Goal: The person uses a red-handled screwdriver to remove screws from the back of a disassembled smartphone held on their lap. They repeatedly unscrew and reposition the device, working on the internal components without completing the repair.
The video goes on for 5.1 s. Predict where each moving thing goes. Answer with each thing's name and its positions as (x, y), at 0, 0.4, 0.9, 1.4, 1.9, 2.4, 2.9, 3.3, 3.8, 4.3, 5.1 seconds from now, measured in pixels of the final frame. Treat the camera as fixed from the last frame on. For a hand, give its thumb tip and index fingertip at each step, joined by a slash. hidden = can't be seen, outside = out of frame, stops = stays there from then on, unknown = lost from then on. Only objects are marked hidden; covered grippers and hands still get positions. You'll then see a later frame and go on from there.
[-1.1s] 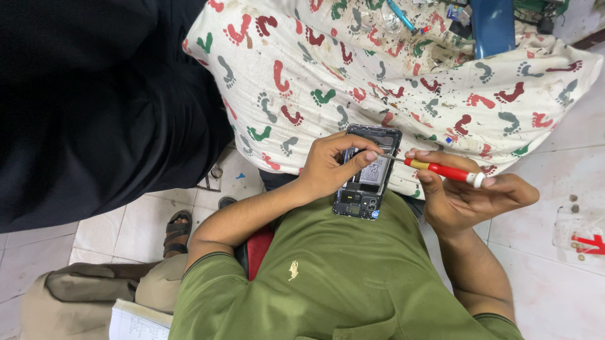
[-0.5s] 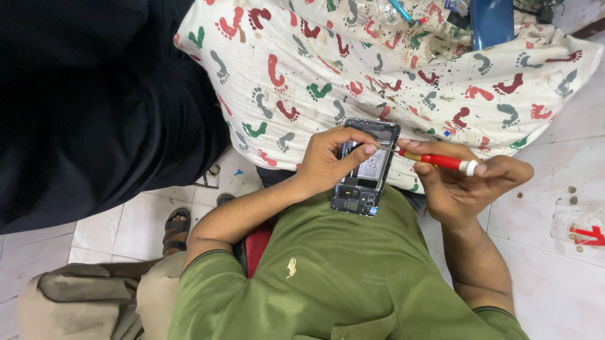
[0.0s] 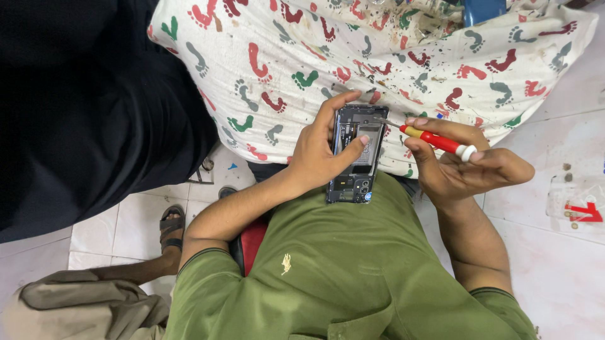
red-handled screwdriver: (434, 139) (424, 129) (415, 153) (404, 151) (400, 150) (410, 150) (440, 134) (437, 136) (445, 162) (443, 165) (430, 154)
left hand: (363, 138)/(356, 91) (364, 141)/(359, 96) (367, 132)/(375, 116) (361, 130)/(367, 119) (358, 129)/(364, 118) (357, 126)/(361, 116) (357, 131)/(362, 121) (373, 145)/(372, 134) (363, 135)/(367, 134) (367, 140)/(370, 137) (366, 134)/(371, 132)
right hand: (411, 136)/(473, 151) (399, 126)/(462, 136) (391, 142)/(447, 149) (386, 147)/(441, 160) (384, 150)/(432, 155) (381, 143)/(441, 151) (427, 133)/(488, 133) (423, 131)/(480, 134) (424, 156)/(485, 153) (423, 160)/(472, 150) (407, 153)/(465, 157)

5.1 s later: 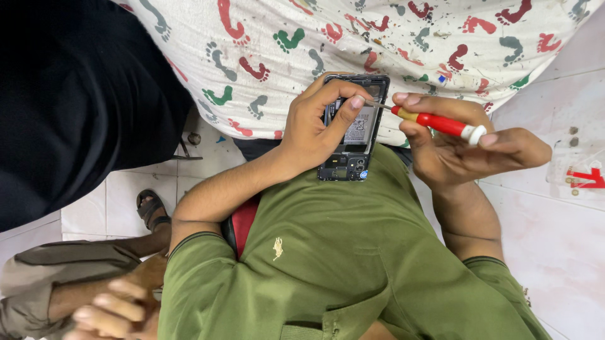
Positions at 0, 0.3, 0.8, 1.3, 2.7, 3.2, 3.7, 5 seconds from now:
red-handled screwdriver: (432, 121) (438, 98) (410, 91) (408, 93) (404, 101) (409, 98) (427, 98) (445, 90)
left hand: (360, 99)/(365, 97) (358, 99)/(356, 54) (356, 98)/(353, 62) (355, 94)/(356, 69) (353, 95)/(354, 72) (355, 98)/(355, 72) (361, 107)/(358, 97) (365, 104)/(357, 93)
right hand: (405, 120)/(471, 122) (412, 93)/(488, 104) (384, 94)/(451, 99) (375, 96)/(449, 98) (363, 98)/(441, 99) (385, 100)/(449, 106) (405, 105)/(475, 100) (429, 94)/(516, 68)

